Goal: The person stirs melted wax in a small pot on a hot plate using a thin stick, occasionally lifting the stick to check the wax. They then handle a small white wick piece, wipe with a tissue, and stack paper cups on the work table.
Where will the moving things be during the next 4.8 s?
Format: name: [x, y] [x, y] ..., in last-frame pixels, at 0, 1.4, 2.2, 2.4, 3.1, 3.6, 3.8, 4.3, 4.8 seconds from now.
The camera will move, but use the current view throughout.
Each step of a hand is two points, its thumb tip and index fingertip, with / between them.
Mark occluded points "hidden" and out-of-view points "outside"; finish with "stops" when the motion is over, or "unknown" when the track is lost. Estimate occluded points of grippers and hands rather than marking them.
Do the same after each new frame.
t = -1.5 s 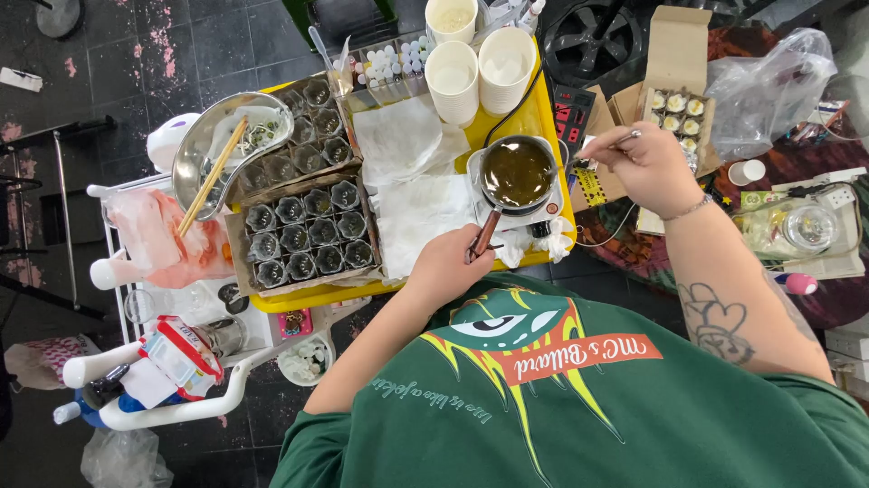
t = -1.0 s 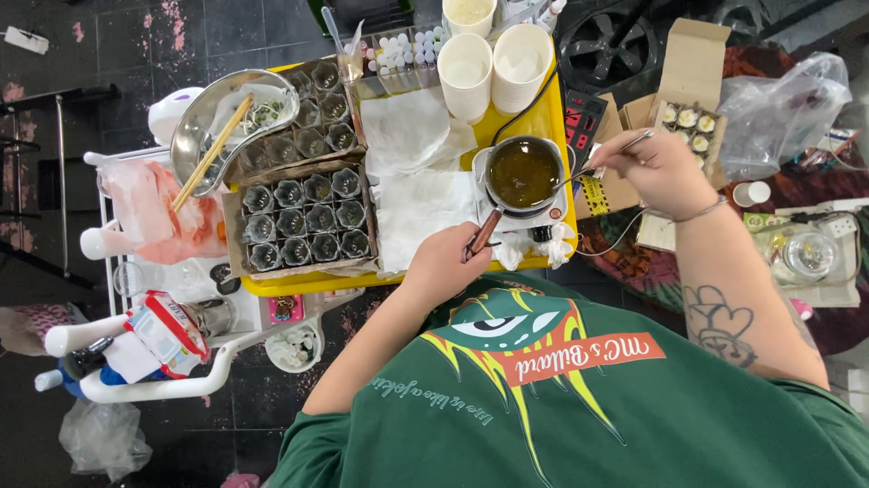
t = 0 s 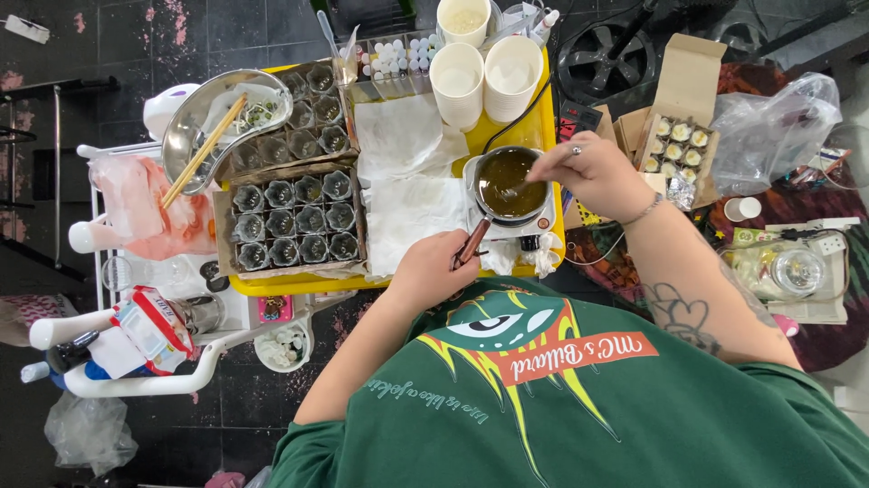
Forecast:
thin metal stirring stick: [543, 172] [573, 152] [479, 144] [468, 140] [439, 128] [417, 120] [444, 119] [519, 114] [589, 154]
small steel pot with wooden handle: [512, 184] [510, 183] [508, 186] [503, 203] [504, 201] [503, 186] [504, 182] stops
right hand: [545, 174]/[535, 175] [574, 155]/[567, 160] [505, 136]/[484, 141] [462, 166]/[438, 180] [460, 183]/[447, 193] [441, 128]/[427, 138] [456, 114]/[441, 117] [536, 79]/[532, 77] [634, 138]/[630, 136]

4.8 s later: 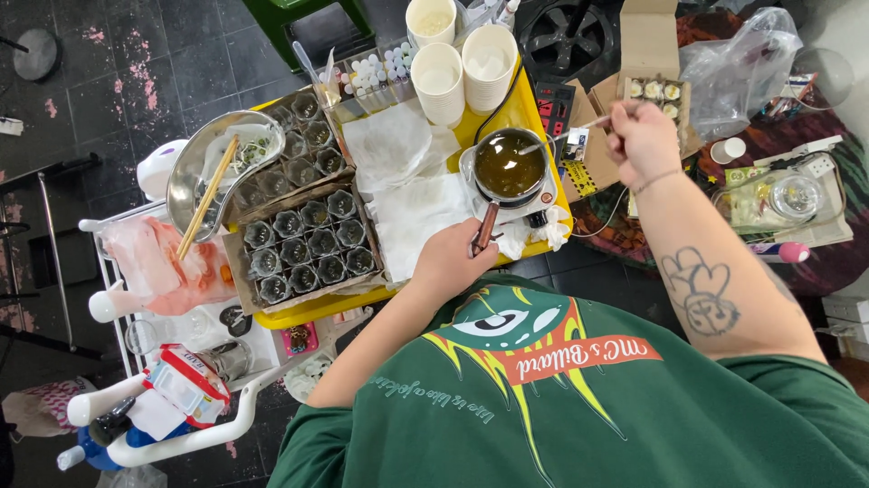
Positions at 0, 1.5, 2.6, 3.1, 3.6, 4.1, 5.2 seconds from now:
thin metal stirring stick: [577, 130] [652, 109] [606, 116] [639, 121] [624, 129] [594, 127] [591, 159]
right hand: [617, 106]/[612, 105] [684, 92]/[689, 88] [614, 104]/[612, 108] [659, 104]/[665, 102] [649, 109]/[654, 106] [607, 135]/[590, 128] [588, 157]/[591, 159]

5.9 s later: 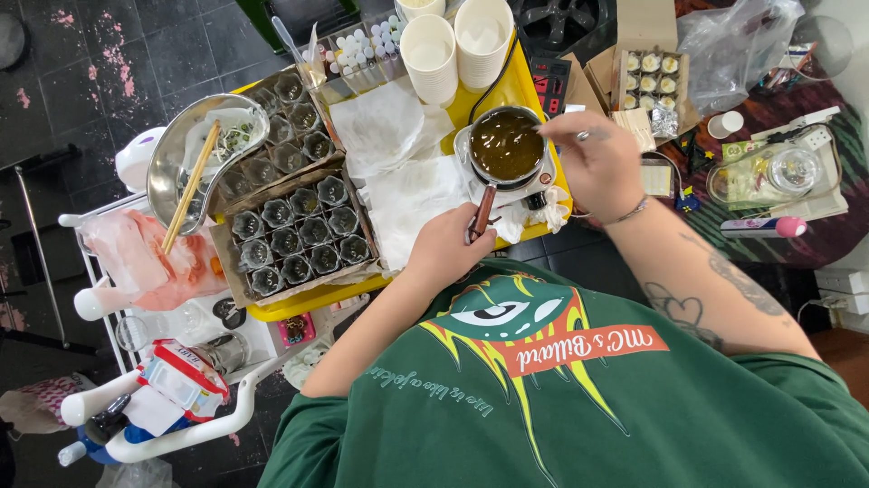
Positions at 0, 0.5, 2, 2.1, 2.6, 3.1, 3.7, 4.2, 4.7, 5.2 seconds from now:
thin metal stirring stick: [546, 131] [521, 188] [526, 130] [535, 130] [523, 134] [560, 138] [575, 137] [570, 133] [543, 133] [531, 114]
left hand: [493, 233]/[476, 228] [493, 234]/[474, 228] [493, 234]/[472, 231] [494, 234]/[472, 232] [499, 232]/[477, 234] [534, 229]/[539, 230] [562, 217]/[566, 216] [574, 208]/[574, 217] [574, 209]/[577, 219] [491, 221]/[498, 225]
right hand: [560, 136]/[549, 129] [521, 188]/[515, 182] [536, 131]/[525, 129] [544, 134]/[536, 129] [525, 138]/[516, 133] [572, 148]/[554, 140] [583, 146]/[567, 135] [579, 142]/[565, 132] [549, 148]/[543, 142] [533, 121]/[529, 116]

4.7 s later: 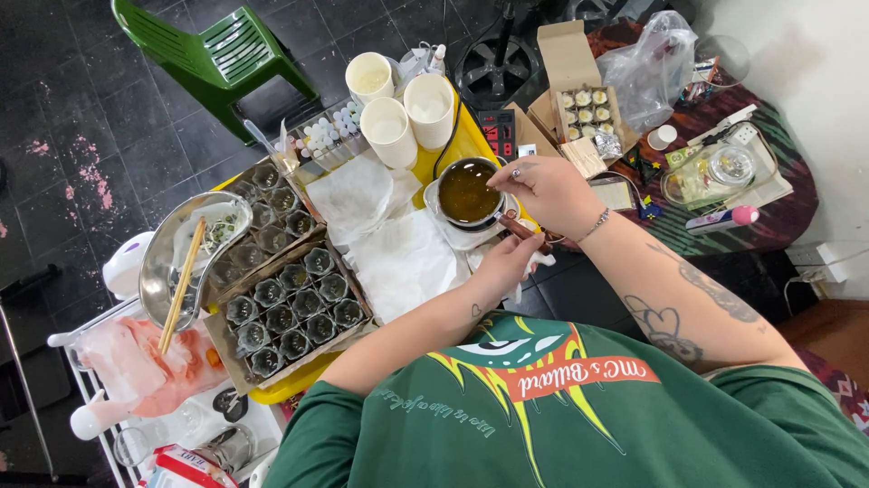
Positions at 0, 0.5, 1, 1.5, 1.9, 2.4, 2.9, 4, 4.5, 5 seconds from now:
thin metal stirring stick: [494, 178] [480, 163] [483, 177] [484, 189] [490, 197] [497, 189] [523, 183] [526, 166] [521, 160] [532, 159]
left hand: [539, 236]/[544, 244] [467, 261]/[475, 263] [448, 268]/[450, 270] [421, 270]/[417, 252] [423, 276]/[417, 269] [426, 280]/[421, 269] [429, 284]/[429, 272] [429, 279]/[425, 269] stops
right hand: [502, 189]/[496, 185] [483, 169]/[479, 165] [484, 181]/[478, 177] [487, 191]/[478, 190] [494, 206]/[483, 202] [496, 192]/[491, 192] [523, 180]/[516, 179] [537, 146]/[530, 150] [559, 126]/[549, 128] [545, 140]/[542, 133]

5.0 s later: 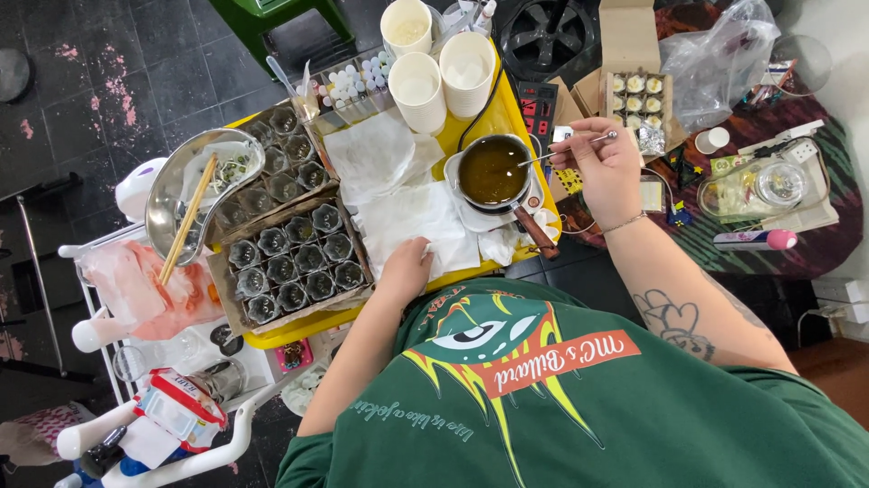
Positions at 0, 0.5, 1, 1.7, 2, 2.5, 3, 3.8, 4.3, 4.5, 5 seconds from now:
thin metal stirring stick: [559, 152] [549, 161] [541, 159] [555, 160] [533, 153] [502, 152] [504, 145] [514, 140] [546, 134] [552, 146] [558, 148]
left hand: [430, 254]/[427, 245] [430, 254]/[427, 244] [429, 255]/[427, 245] [437, 243]/[425, 255] [429, 203]/[435, 181] [500, 169]/[494, 158] [499, 175]/[499, 166] [497, 186]/[498, 179] [478, 187]/[478, 172] [473, 207]/[477, 178] [461, 239]/[465, 198]
right hand: [577, 134]/[576, 126] [569, 136]/[567, 134] [577, 129]/[575, 127] [574, 146]/[584, 142] [538, 153]/[542, 150] [502, 139]/[511, 136] [500, 130]/[510, 128] [515, 116]/[528, 116] [550, 112]/[568, 118] [560, 124]/[577, 128] [571, 129]/[585, 133]

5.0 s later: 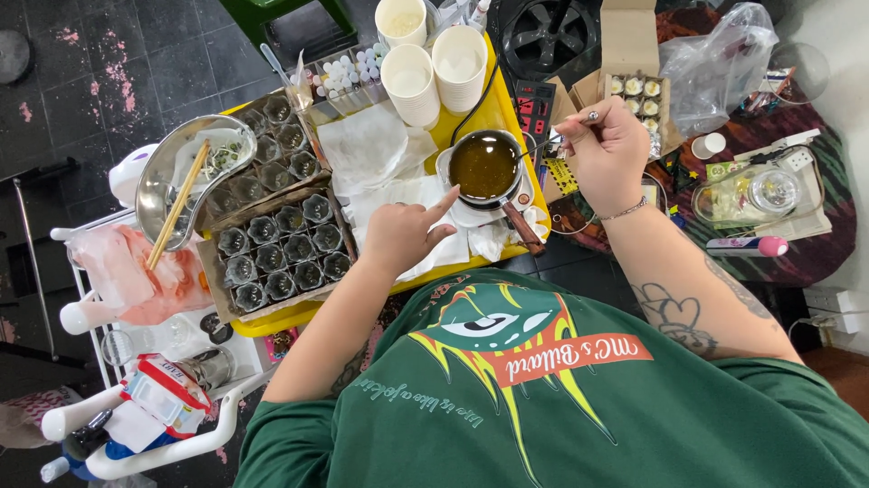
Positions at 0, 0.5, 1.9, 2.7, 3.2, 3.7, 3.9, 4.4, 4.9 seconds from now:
thin metal stirring stick: [551, 140] [554, 138] [561, 140] [468, 209] [448, 207] [471, 195] [459, 213] [472, 215] [493, 219]
small crumpled white tissue: hidden hidden [429, 235] [401, 233] stops
left hand: [454, 231]/[458, 189] [459, 188]/[402, 154] [425, 235]/[409, 211] [415, 239]/[396, 220] [410, 234]/[407, 233] [415, 236]/[409, 234] stops
right hand: [565, 121]/[578, 125] [568, 119]/[582, 122] [586, 119]/[597, 124] [482, 259]/[470, 252] [453, 264]/[439, 250] [479, 256]/[464, 245] [473, 272]/[454, 259] [500, 250]/[477, 248] [527, 234]/[501, 238]

